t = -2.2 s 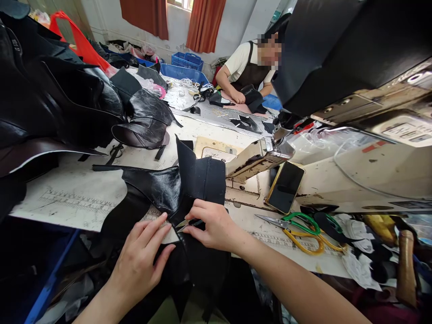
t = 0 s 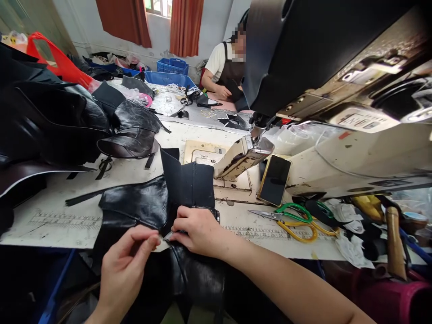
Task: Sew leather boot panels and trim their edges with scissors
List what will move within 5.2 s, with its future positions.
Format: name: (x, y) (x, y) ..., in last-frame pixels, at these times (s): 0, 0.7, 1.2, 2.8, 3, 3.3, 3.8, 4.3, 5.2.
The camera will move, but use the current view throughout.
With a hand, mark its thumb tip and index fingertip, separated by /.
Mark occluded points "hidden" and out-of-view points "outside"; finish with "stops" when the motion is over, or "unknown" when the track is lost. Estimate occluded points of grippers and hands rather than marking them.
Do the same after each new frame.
black leather boot panel with brown lining: (169, 225) (165, 215) (168, 222) (162, 223) (163, 222) (165, 221) (129, 230) (185, 226) (190, 221)
small blue thread snips: (171, 237) (170, 236) (184, 228) (174, 224) (184, 223) (76, 261) (233, 213) (270, 229) (192, 248)
right hand: (170, 238)/(174, 232) (171, 239)/(175, 232) (180, 236)/(182, 228) (162, 230)/(170, 220) (170, 219)/(171, 229) (83, 266)/(105, 243) (212, 209)/(210, 204) (250, 220)/(258, 226) (187, 236)/(189, 234)

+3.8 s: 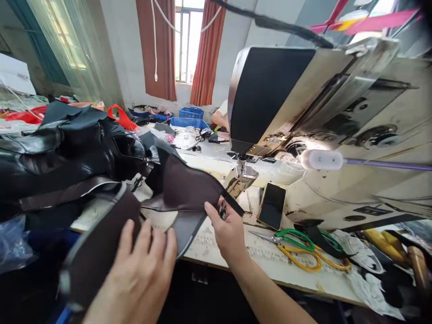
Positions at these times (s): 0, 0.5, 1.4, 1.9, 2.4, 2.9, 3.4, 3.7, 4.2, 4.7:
black leather boot panel with brown lining: (162, 212) (193, 233) (197, 230) (196, 229) (195, 227) (194, 230) (195, 228) (196, 230) (195, 227) (197, 227)
small blue thread snips: (222, 211) (258, 236) (197, 254) (190, 257) (186, 254) (188, 265) (188, 266) (184, 268) (182, 255) (180, 266)
right hand: (208, 204)/(210, 206) (242, 228)/(250, 235) (193, 242)/(195, 242) (192, 239)/(195, 244) (190, 239)/(193, 245) (195, 250)/(189, 245) (197, 249)/(191, 241) (196, 256)/(193, 250) (187, 239)/(185, 236) (182, 244)/(182, 246)

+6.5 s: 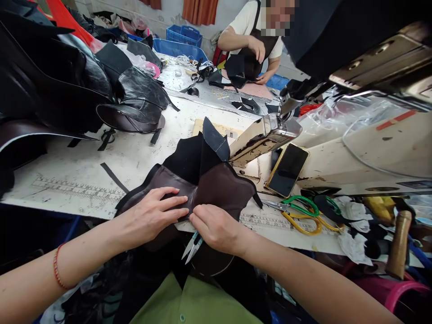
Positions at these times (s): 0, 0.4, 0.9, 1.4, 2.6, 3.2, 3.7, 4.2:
black leather boot panel with brown lining: (194, 198) (193, 199) (194, 198) (190, 208) (180, 206) (297, 221) (296, 179) (254, 150)
small blue thread snips: (193, 246) (203, 244) (199, 243) (196, 240) (232, 239) (381, 225) (366, 182) (297, 160)
left hand: (174, 218)/(186, 212) (171, 234)/(190, 216) (162, 228)/(179, 225) (135, 244)/(133, 242) unknown
right hand: (194, 221)/(195, 224) (199, 221)/(189, 211) (191, 232)/(184, 214) (189, 232)/(178, 219) (208, 172)/(211, 209) (362, 226)/(316, 216) (344, 178)/(327, 153) (304, 156)/(288, 143)

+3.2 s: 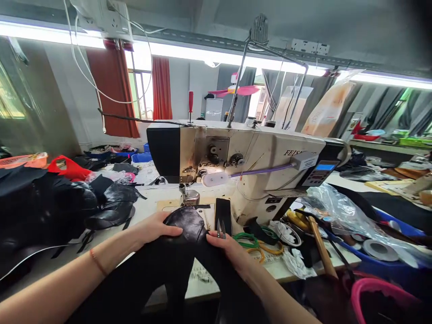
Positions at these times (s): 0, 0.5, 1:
black leather boot panel with brown lining: (184, 243) (195, 222) (179, 214)
small blue thread snips: (220, 231) (225, 213) (204, 211)
left hand: (184, 230)/(185, 225) (193, 202)/(194, 207) (178, 194)/(177, 195)
right hand: (206, 234)/(204, 239) (214, 214)/(210, 204) (206, 208)/(199, 204)

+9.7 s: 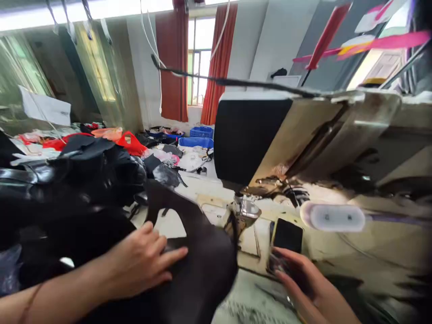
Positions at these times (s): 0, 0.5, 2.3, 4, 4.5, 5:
black leather boot panel with brown lining: (182, 261) (157, 303) (168, 289) hidden hidden (109, 309)
small blue thread snips: hidden (181, 300) hidden (249, 278) stops
scissors with green and yellow handles: hidden (300, 318) (300, 318) (338, 323) (165, 263) (95, 271)
left hand: (168, 270)/(181, 246) outside/(167, 307) outside/(193, 290) unknown

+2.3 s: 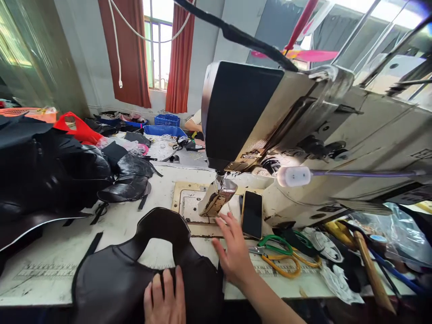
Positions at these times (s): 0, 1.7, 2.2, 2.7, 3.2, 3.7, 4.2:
black leather boot panel with brown lining: (159, 274) hidden hidden (91, 323) outside outside outside
scissors with green and yellow handles: (269, 253) (287, 247) (162, 248) (61, 292) (145, 273) (149, 271) (151, 271)
right hand: (210, 238)/(212, 218) (289, 257)/(285, 246) (164, 278)/(166, 256) outside/(79, 297) (163, 265)/(162, 260) (161, 267)/(166, 261) (169, 258)/(172, 260)

